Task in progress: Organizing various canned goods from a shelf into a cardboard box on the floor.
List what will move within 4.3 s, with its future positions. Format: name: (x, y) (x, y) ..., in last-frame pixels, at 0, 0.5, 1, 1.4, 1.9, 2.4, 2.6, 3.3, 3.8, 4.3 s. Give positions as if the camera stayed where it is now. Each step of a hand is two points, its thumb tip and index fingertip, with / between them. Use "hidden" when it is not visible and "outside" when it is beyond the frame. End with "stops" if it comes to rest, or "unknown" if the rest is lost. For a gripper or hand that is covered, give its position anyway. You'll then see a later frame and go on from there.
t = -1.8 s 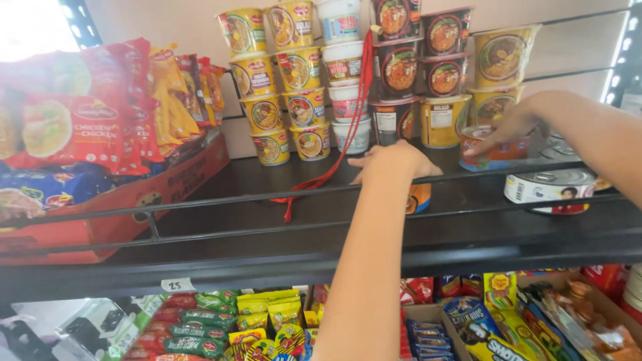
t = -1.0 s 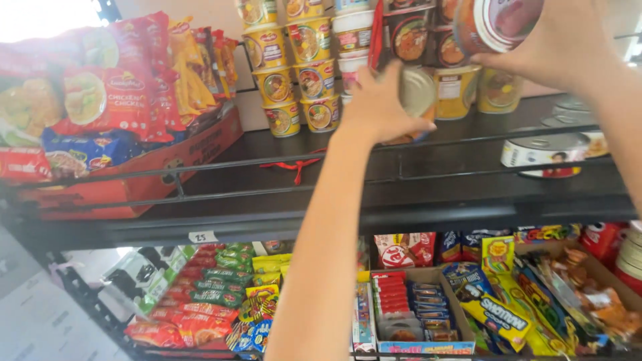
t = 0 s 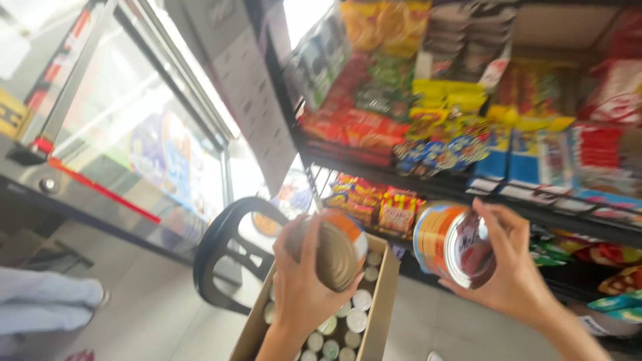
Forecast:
orange Ma Ling luncheon meat can with pink lid: (454, 244) (362, 275) (362, 259) (368, 260) stops
orange luncheon meat can with plain metal lid: (334, 248) (317, 357) (334, 348) (344, 306) (330, 279) (328, 272) (327, 270) (328, 275) stops
left hand: (357, 277)/(315, 216) (298, 357)/(312, 347) (315, 343)/(328, 339) (320, 302)/(336, 301) (324, 289)/(312, 278) (334, 282)/(325, 268) (336, 280)/(330, 267) (331, 285)/(329, 276) (335, 287)/(330, 274) (356, 352)/(355, 337)
right hand: (446, 282)/(480, 205) (351, 290)/(366, 248) (349, 270)/(359, 241) (339, 291)/(338, 287) (330, 272)/(341, 262) (346, 275)/(346, 267) (345, 279)/(344, 266) (343, 281)/(344, 273) (346, 289)/(344, 282) (384, 327)/(380, 323)

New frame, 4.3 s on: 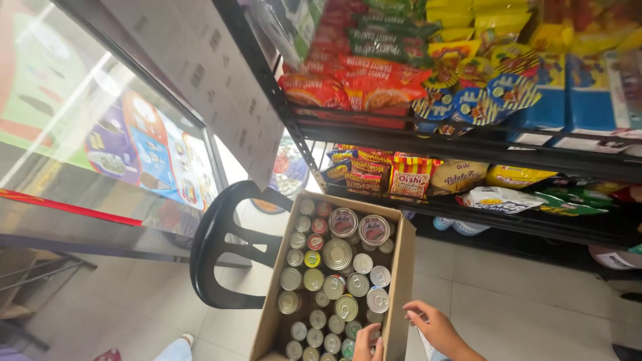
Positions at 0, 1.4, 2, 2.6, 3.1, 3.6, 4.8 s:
orange luncheon meat can with plain metal lid: (337, 254) (344, 256) (355, 268) (357, 272) (355, 261) (344, 261) (345, 254)
left hand: (380, 334)/(377, 319) (324, 261)/(333, 267) (341, 264)/(345, 263) (334, 261)/(351, 265) (347, 270)/(337, 260) (361, 275)/(348, 257) (378, 294)/(376, 283)
right hand: (408, 310)/(402, 305) (346, 265)/(357, 246) (358, 289)/(357, 252) (368, 252)/(362, 252) (361, 253)/(369, 251) (350, 256)/(358, 245) (387, 276)/(387, 270)

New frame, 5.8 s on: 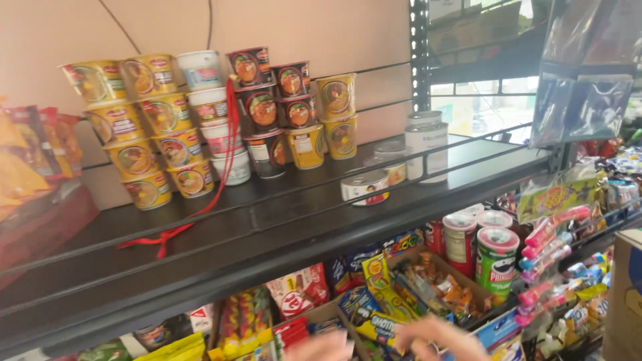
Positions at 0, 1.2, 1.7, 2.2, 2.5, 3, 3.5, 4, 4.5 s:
flat white tuna can with a portrait on its label: (364, 188) (270, 213) outside outside hidden hidden outside outside outside
flat Century Tuna can with white and yellow label: (389, 168) (350, 191) (299, 296) outside outside outside outside outside outside

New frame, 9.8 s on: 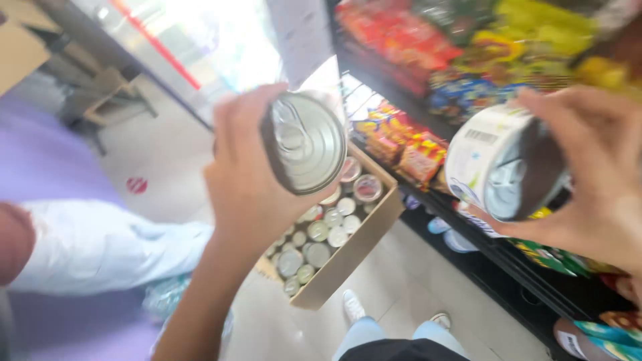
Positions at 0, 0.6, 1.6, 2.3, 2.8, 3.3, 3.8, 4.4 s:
tall white Delimondo can: (304, 142) (283, 253) (250, 257) (253, 249) (252, 247) (252, 244) (266, 239) (251, 215)
flat Century Tuna can with white and green label: (505, 162) (347, 228) (309, 259) (323, 259) stops
left hand: (339, 164)/(272, 99) (283, 245)/(260, 244) (253, 252)/(230, 255) (258, 247)/(237, 244) (256, 246)/(236, 243) (259, 245)/(237, 238) (274, 242)/(253, 231) (263, 222)/(241, 209)
right hand: (455, 215)/(476, 114) (344, 217)/(339, 222) (311, 257)/(296, 245) (325, 265)/(306, 246) (315, 252)/(311, 249) (283, 258)/(283, 248) (281, 267)/(281, 263) (286, 257)/(285, 255)

